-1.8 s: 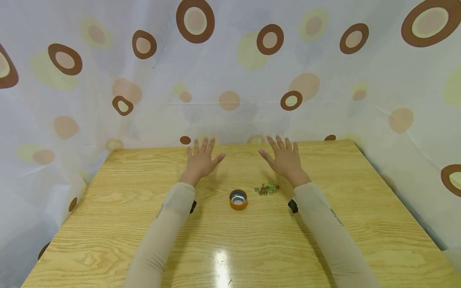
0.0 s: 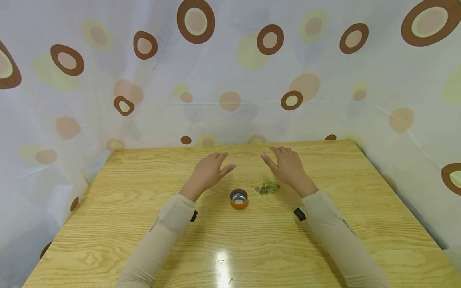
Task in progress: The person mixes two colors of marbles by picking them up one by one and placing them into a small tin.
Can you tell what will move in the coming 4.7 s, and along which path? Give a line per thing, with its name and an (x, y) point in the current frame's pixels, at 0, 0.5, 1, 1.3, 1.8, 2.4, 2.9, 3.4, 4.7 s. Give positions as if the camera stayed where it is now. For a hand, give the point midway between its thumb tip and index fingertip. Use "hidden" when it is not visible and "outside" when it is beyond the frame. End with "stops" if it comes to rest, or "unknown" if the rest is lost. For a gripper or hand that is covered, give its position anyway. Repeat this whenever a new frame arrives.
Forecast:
left hand: (237, 159) (242, 168) (244, 184) (245, 192) (246, 196) stops
right hand: (270, 152) (273, 154) (273, 161) (272, 162) (272, 163) (270, 166) (263, 178) (261, 185) (258, 185)

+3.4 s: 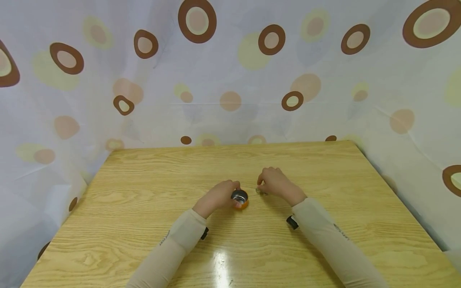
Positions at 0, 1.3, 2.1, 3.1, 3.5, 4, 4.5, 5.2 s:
green glass marble: (258, 190) (254, 184) (249, 184) (241, 191) (241, 194) hidden hidden hidden
right hand: (262, 186) (258, 185) (253, 185) (246, 192) (246, 193) (253, 186) (262, 180) (274, 177)

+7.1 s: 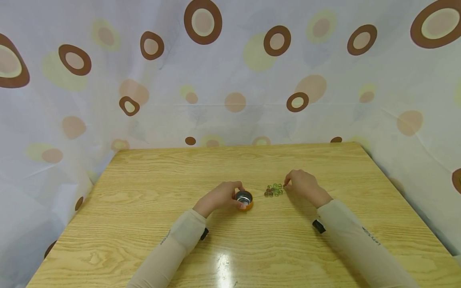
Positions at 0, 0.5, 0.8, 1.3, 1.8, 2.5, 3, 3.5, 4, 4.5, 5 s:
reddish-brown glass marble: (285, 186) (285, 186) (285, 185) (280, 181) (271, 183) (256, 190) (250, 192) (247, 193) hidden hidden hidden
right hand: (288, 185) (288, 185) (288, 183) (283, 181) (274, 183) (260, 189) (254, 193) (252, 194) (254, 191) (263, 184) (269, 182)

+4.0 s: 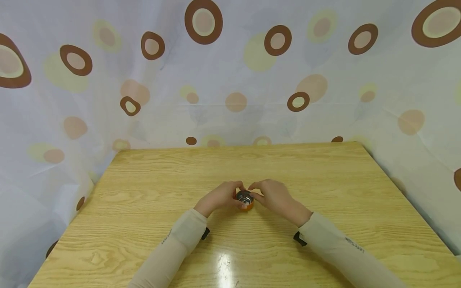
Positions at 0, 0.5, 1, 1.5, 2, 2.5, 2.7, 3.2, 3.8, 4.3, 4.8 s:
reddish-brown glass marble: hidden hidden hidden hidden (267, 191) (267, 192) (267, 191) (266, 192) (256, 189) (251, 192) (248, 193)
right hand: (255, 191) (264, 184) (270, 182) (272, 188) (272, 192) (270, 193) (271, 193) (269, 192) (262, 189) (256, 192) (253, 194)

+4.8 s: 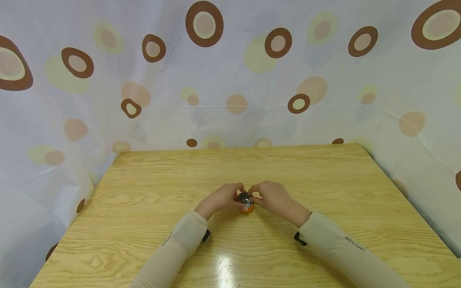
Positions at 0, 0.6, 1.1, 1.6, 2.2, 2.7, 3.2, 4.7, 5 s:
green glass marble: hidden hidden hidden (282, 188) (282, 188) (282, 187) (282, 186) (265, 184) (261, 187)
right hand: (254, 196) (261, 189) (270, 182) (280, 178) (285, 182) (284, 185) (285, 185) (269, 185) (265, 187)

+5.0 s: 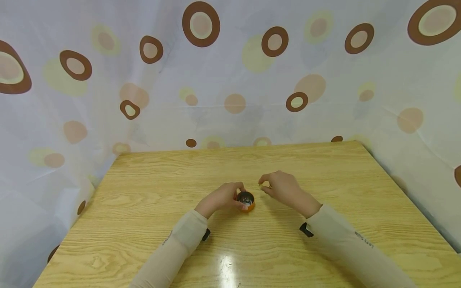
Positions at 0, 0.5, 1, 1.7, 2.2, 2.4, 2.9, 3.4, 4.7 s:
green glass marble: (260, 186) (251, 193) (248, 195) hidden hidden hidden hidden hidden hidden
right hand: (264, 186) (257, 193) (253, 196) (260, 189) (269, 181) (273, 179) (278, 178) stops

